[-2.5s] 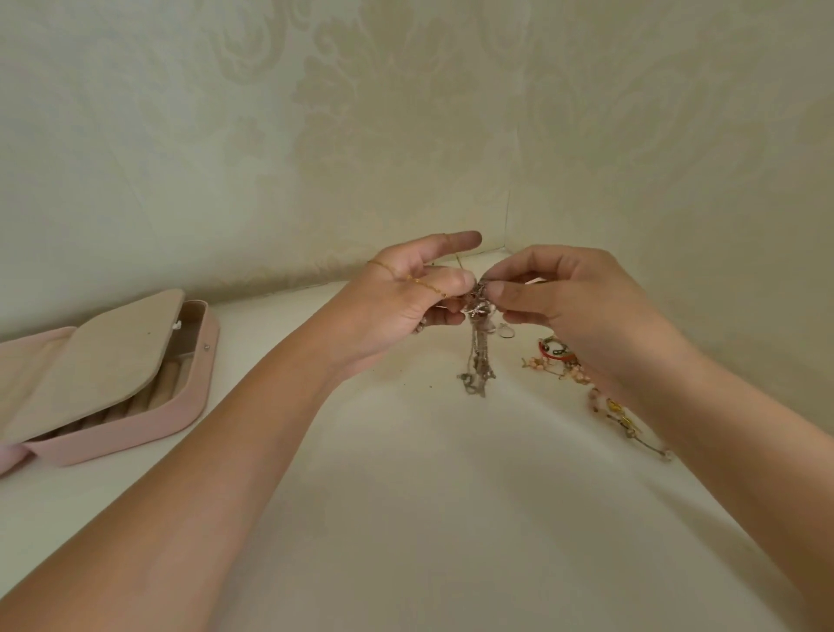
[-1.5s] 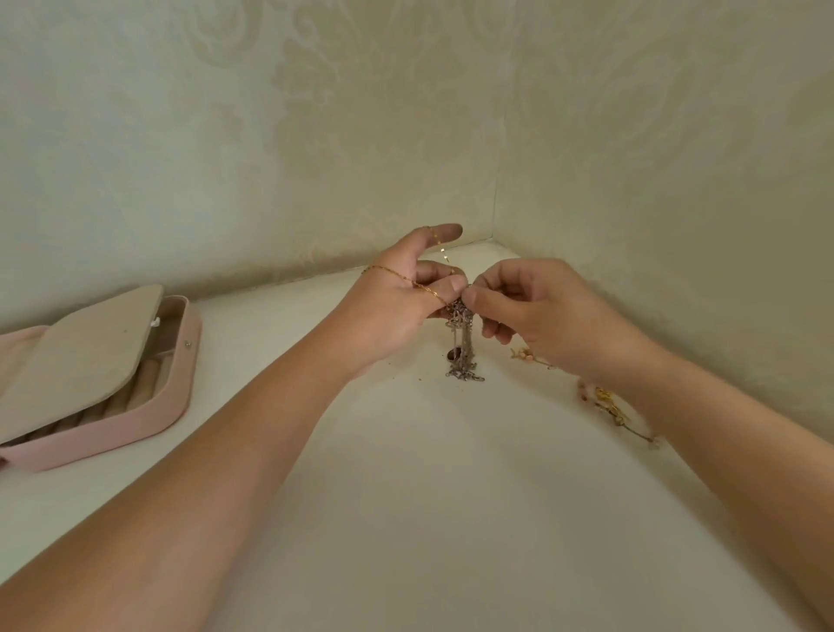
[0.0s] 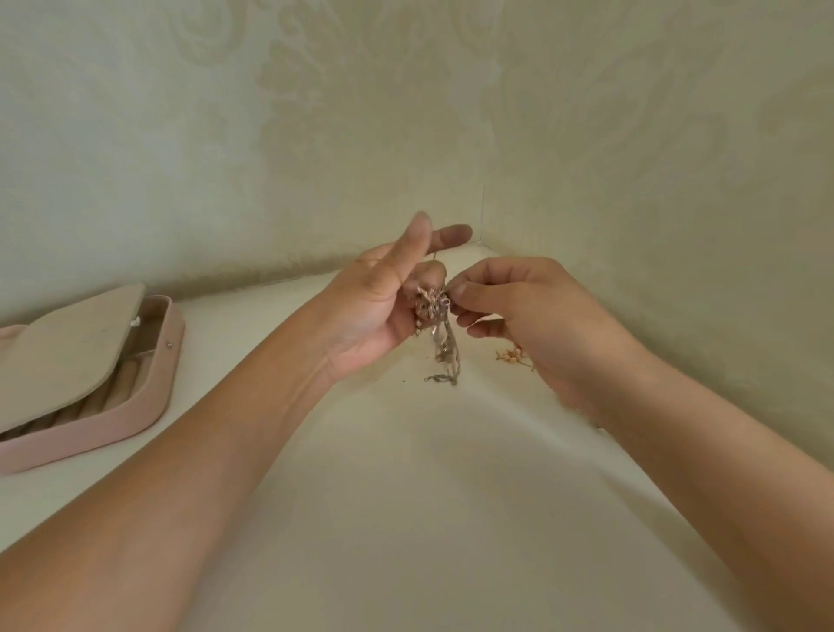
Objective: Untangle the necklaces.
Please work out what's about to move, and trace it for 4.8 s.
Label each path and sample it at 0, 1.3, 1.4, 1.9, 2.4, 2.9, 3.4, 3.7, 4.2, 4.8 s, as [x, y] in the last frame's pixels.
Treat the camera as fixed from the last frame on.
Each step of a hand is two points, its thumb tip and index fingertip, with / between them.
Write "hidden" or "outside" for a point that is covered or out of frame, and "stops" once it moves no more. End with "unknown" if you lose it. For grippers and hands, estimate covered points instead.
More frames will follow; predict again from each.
tangled bunch of necklaces: [439, 319] [456, 305] [449, 290] [441, 297] [425, 354] [419, 349] [421, 350] [412, 352] [407, 349] [419, 371]
left hand: [448, 223]/[481, 242] [454, 297]/[468, 247] [446, 287]/[458, 243] [433, 287]/[453, 240] [453, 335]/[463, 263] [431, 310]/[432, 279] [433, 311]/[438, 290] [414, 335]/[435, 301] [400, 350]/[425, 313] [412, 358]/[432, 329]
right hand: [450, 291]/[444, 303] [492, 231]/[478, 246] [495, 228]/[486, 246] [497, 256]/[479, 266] [427, 337]/[434, 348] [422, 324]/[415, 321] [418, 340]/[427, 330] [409, 337]/[413, 328] [411, 334]/[429, 326] [422, 354]/[424, 355]

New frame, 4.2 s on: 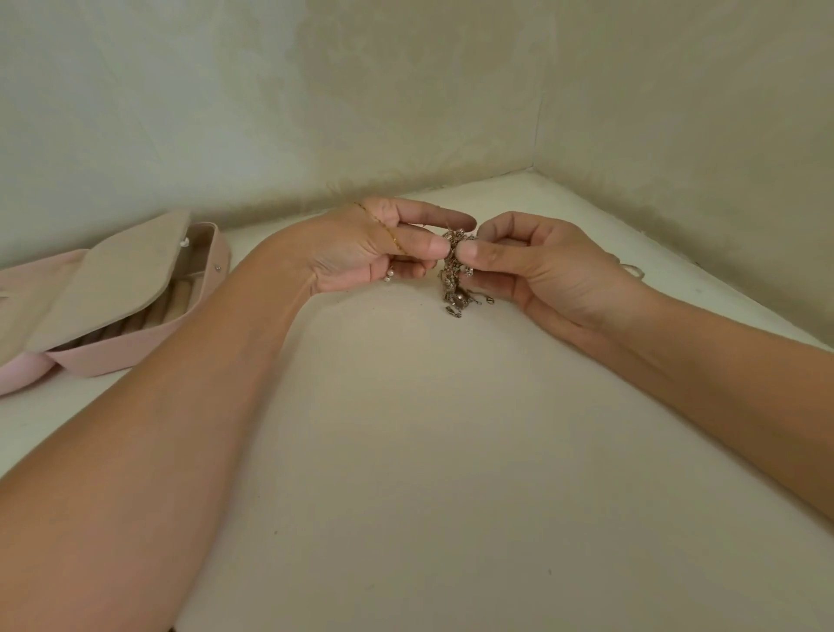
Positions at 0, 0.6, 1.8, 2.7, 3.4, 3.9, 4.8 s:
tangled bunch of necklaces: [455, 271] [465, 297] [467, 308] [485, 298] [484, 282] [508, 289] [488, 284]
left hand: [447, 273]/[474, 234] [459, 282]/[480, 255] [477, 272]/[481, 240] [482, 279]/[484, 246] [497, 281]/[475, 210] [527, 304]/[456, 177] [519, 278]/[409, 159]
right hand: [461, 253]/[480, 244] [469, 280]/[472, 280] [471, 258]/[474, 274] [491, 247]/[489, 269] [509, 238]/[511, 228] [492, 236]/[496, 259] [489, 230]/[505, 219]

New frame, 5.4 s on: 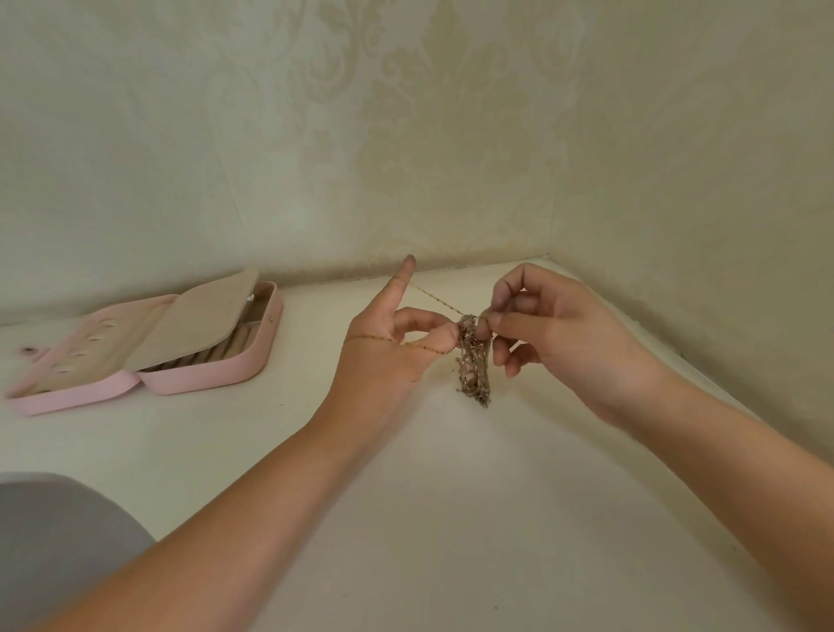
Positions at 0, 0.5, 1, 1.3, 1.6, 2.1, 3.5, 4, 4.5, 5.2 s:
tangled bunch of necklaces: [472, 352] [456, 369] [480, 359] [460, 356] [460, 343] [465, 335] [471, 338] [471, 343] [447, 332] [455, 342]
left hand: [458, 328]/[412, 251] [449, 330]/[409, 247] [461, 349]/[456, 285] [477, 314]/[445, 273] [465, 317]/[417, 257] [474, 332]/[424, 250] [526, 419]/[475, 227] [522, 401]/[455, 228] [453, 313]/[369, 206] [457, 341]/[417, 209]
right hand: [490, 321]/[493, 315] [460, 352]/[457, 346] [488, 334]/[480, 333] [466, 337]/[471, 336] [464, 325]/[460, 319] [448, 333]/[457, 324] [499, 351]/[480, 348] [480, 358]/[463, 354] [478, 334]/[477, 337] [464, 323]/[473, 345]

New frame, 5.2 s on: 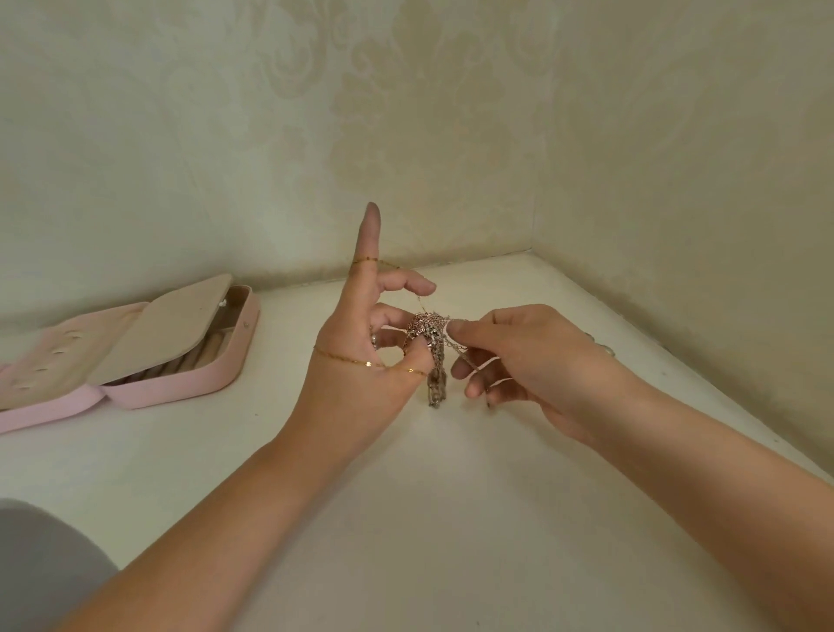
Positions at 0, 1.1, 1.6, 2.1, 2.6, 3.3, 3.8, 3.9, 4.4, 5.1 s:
tangled bunch of necklaces: [433, 344] [435, 355] [437, 353] [427, 354] [443, 364] [442, 345] [463, 317] [490, 316] [472, 362] [471, 361]
left hand: [434, 342]/[386, 206] [426, 349]/[388, 221] [434, 336]/[383, 213] [438, 356]/[396, 213] [440, 354]/[401, 219] [461, 339]/[370, 202] [439, 307]/[418, 252] [440, 290]/[446, 290] [406, 315]/[433, 331] [421, 312]/[423, 316]
right hand: [443, 323]/[453, 345] [445, 330]/[431, 328] [444, 326]/[432, 313] [426, 344]/[414, 317] [454, 332]/[450, 337] [449, 314]/[436, 307] [486, 269]/[476, 279] [484, 268]/[480, 277] [456, 301]/[469, 324] [465, 297]/[450, 321]

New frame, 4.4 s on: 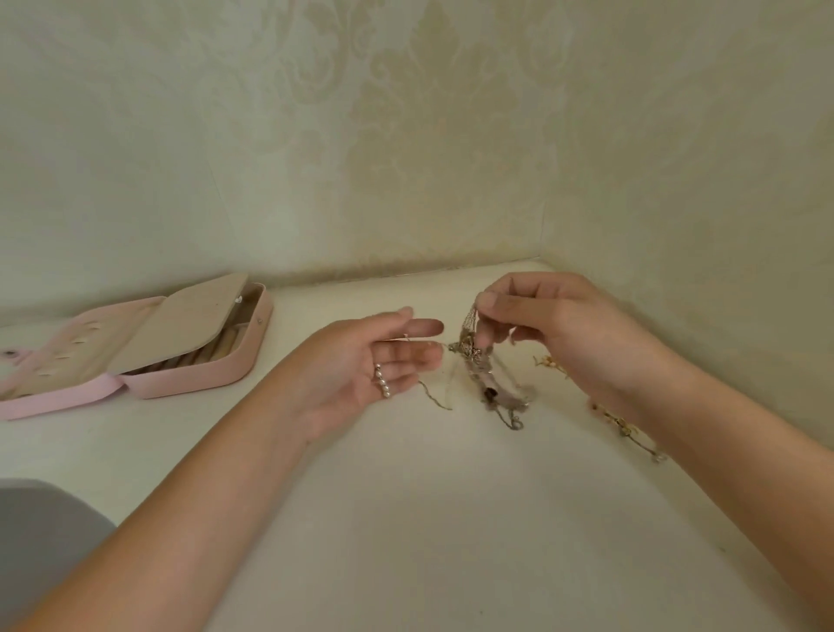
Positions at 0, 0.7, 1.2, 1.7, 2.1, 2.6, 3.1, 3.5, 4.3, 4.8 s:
tangled bunch of necklaces: [480, 362] [479, 360] [499, 358] [468, 325] [453, 322] [451, 324] [460, 324] [460, 323] [440, 314] [444, 327]
left hand: [417, 315]/[442, 332] [431, 313]/[432, 317] [510, 326]/[513, 325] [461, 275]/[469, 287] [454, 270]/[468, 285] [455, 269]/[469, 287] [466, 265]/[463, 286] [468, 264]/[450, 280] [461, 273]/[446, 270] [464, 284]/[456, 289]
right hand: [466, 303]/[478, 326] [475, 298]/[460, 322] [487, 295]/[476, 301] [497, 284]/[497, 282] [478, 266]/[488, 270] [456, 308]/[455, 289] [491, 265]/[490, 272] [501, 272]/[501, 263] [489, 276]/[507, 246] [452, 306]/[474, 306]

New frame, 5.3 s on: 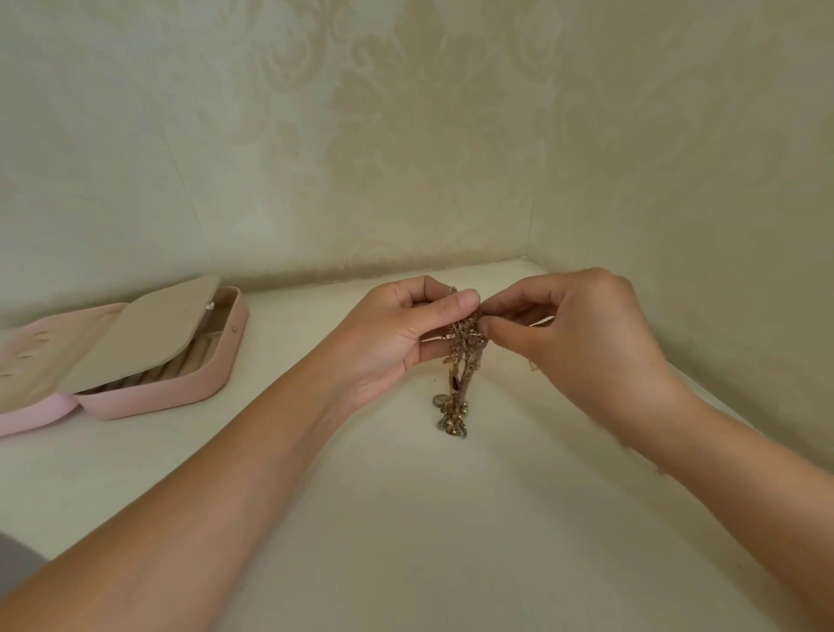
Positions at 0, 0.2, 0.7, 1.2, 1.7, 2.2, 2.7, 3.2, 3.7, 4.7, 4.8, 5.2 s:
tangled bunch of necklaces: [463, 358] [475, 356] [483, 349] [488, 316] [439, 325] [458, 316] [446, 298] [383, 285] [418, 363] [446, 349] [442, 339] [434, 327]
left hand: [474, 304]/[462, 309] [480, 299]/[469, 309] [490, 322]/[497, 316] [476, 264]/[471, 291] [451, 259]/[447, 300] [466, 269]/[444, 306] [430, 252]/[418, 284] [385, 258]/[371, 241] [438, 316]/[433, 299] [467, 320]/[453, 346] [447, 308]/[430, 330] [394, 262]/[392, 270]
right hand: [475, 321]/[472, 322] [487, 316]/[488, 317] [505, 305]/[492, 307] [522, 269]/[509, 259] [461, 321]/[448, 310] [520, 251]/[562, 286] [540, 234]/[558, 258] [622, 182]/[603, 225] [452, 330]/[432, 328] [501, 291]/[488, 300] [511, 294]/[501, 290] [499, 336]/[499, 357]

